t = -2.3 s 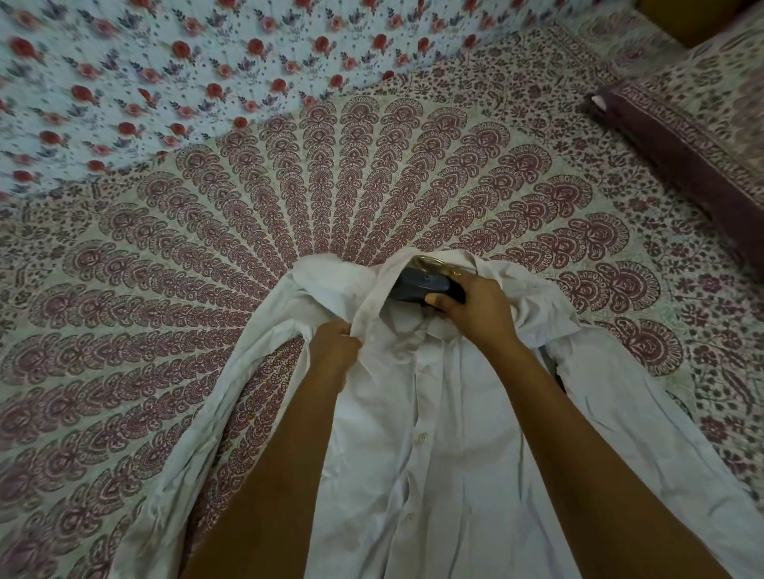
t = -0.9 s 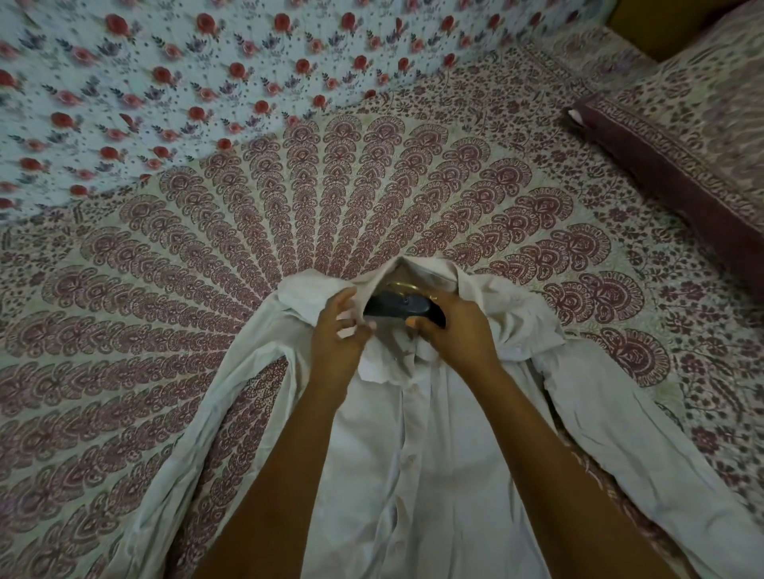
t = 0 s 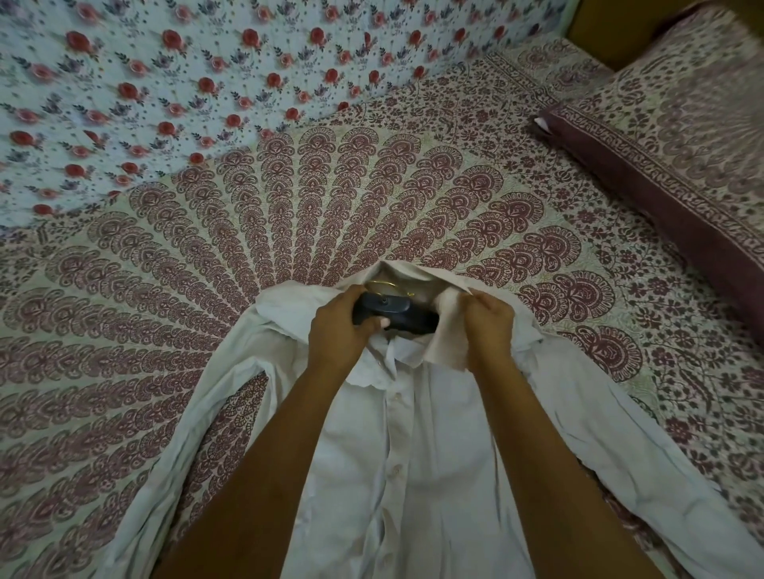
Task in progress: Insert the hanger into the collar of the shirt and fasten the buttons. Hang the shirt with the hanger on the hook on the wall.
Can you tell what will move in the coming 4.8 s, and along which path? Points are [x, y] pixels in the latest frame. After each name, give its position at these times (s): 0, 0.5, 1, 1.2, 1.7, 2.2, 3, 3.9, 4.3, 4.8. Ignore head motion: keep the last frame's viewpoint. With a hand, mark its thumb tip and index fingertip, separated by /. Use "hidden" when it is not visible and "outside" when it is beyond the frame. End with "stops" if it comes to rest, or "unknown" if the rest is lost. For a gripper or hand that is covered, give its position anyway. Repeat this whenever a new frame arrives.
white button-up shirt: [403, 444] [407, 451] [411, 446] [408, 449] [406, 452] [405, 454] [406, 457] [406, 473] outside hidden
black hanger with metal hook: [392, 313] [394, 315] [393, 310] [391, 312] [395, 311] [392, 311] [389, 307] [400, 312] [374, 335] hidden
left hand: [386, 316]/[370, 289] [385, 322]/[369, 297] [377, 313]/[367, 288] [378, 312]/[368, 281] [379, 309]/[370, 285] [380, 310]/[371, 286] [381, 306]/[369, 284] [384, 313]/[378, 288] [342, 346]/[349, 266] unknown
right hand: [468, 297]/[456, 294] [449, 290]/[454, 292] [466, 294]/[458, 292] [461, 300]/[454, 302] [460, 299]/[448, 309] [458, 318]/[442, 319] [442, 327]/[455, 317] [432, 343]/[432, 295] [483, 382]/[445, 279] unknown

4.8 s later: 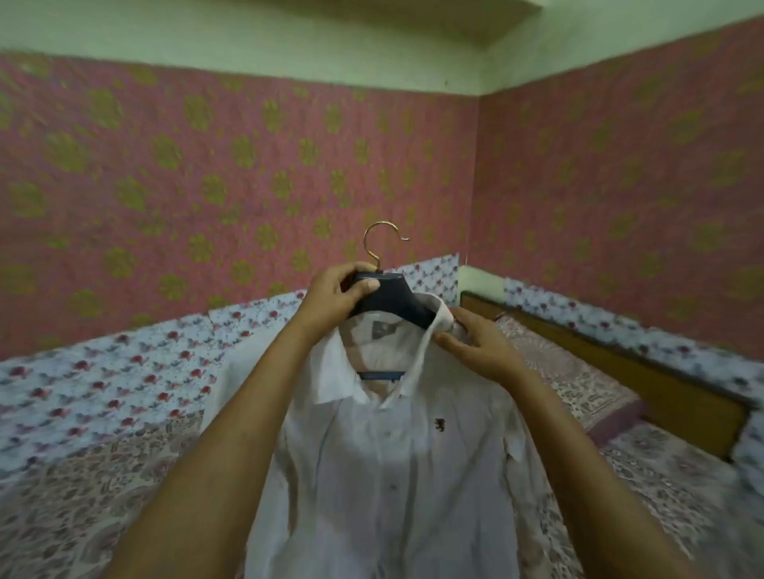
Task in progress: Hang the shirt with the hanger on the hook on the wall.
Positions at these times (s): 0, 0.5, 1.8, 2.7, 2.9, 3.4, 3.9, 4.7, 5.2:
white button-up shirt: [392, 466] [426, 420] [434, 388] [435, 437] [444, 443] [442, 436] [436, 445] [437, 436] [430, 412]
black hanger with metal hook: [384, 296] [399, 185] [391, 164] [424, 211] [432, 222] [444, 216] [430, 225] [425, 205] [377, 172]
left hand: [376, 280]/[379, 272] [384, 161]/[390, 144] [369, 182]/[370, 149] [284, 274]/[311, 265] [299, 281]/[304, 280] [266, 313]/[288, 303] [244, 308]/[264, 311] [370, 254]/[365, 249] [328, 229]/[324, 228]
right hand: [434, 331]/[432, 312] [473, 219]/[499, 230] [613, 257]/[600, 248] [503, 261]/[512, 254] [515, 269]/[520, 263] [535, 266]/[534, 260] [520, 273]/[522, 267] [550, 269]/[555, 278] [610, 339]/[619, 359]

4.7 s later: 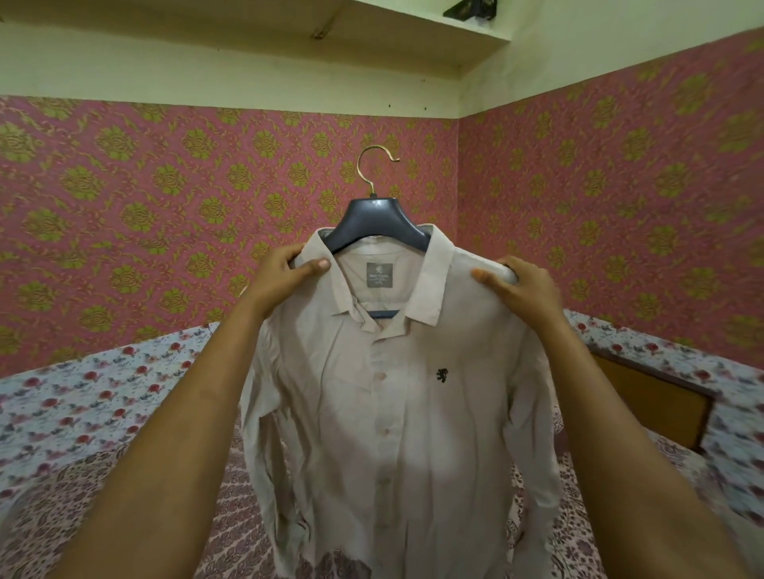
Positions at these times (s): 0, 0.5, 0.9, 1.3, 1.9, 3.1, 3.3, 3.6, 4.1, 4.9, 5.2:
white button-up shirt: [388, 406] [385, 390] [373, 395] [407, 389] [394, 415] outside hidden hidden hidden hidden hidden
black hanger with metal hook: [375, 221] [338, 196] [354, 202] [361, 196] [386, 225] hidden hidden hidden hidden hidden hidden
left hand: [331, 261]/[329, 257] [299, 242]/[297, 241] [315, 238]/[307, 243] [327, 244]/[319, 240] [342, 260]/[332, 268] outside unknown
right hand: [475, 269]/[489, 277] [541, 327]/[546, 343] [576, 418]/[583, 432] [546, 390]/[574, 385] [459, 269]/[476, 255] unknown

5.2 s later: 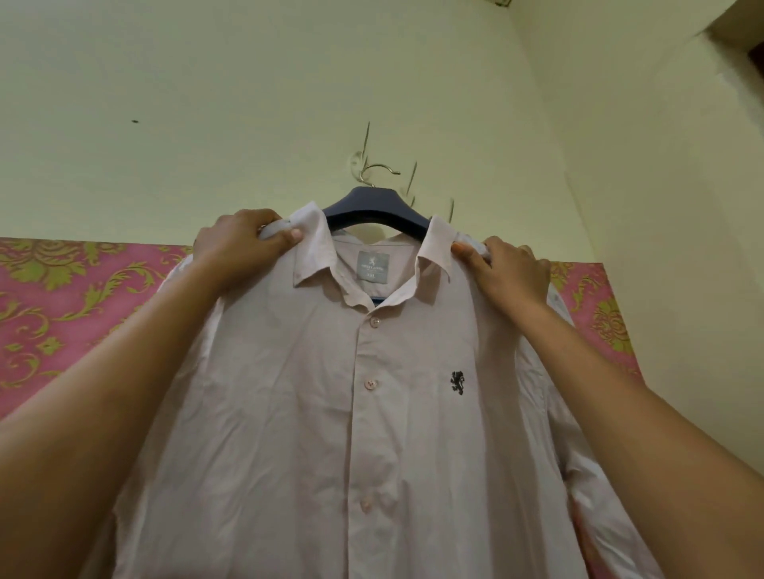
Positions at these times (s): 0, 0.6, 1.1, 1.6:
white button-up shirt: [368, 424] [397, 415] [418, 445] [468, 497]
black hanger with metal hook: [374, 208] [408, 220] [424, 235] [441, 236]
left hand: [301, 226]/[286, 233] [340, 223]/[325, 223] [352, 248]/[330, 244] [379, 342]/[355, 294]
right hand: [457, 244]/[487, 264] [482, 257]/[504, 276] [492, 274]/[509, 280] [502, 352]/[519, 313]

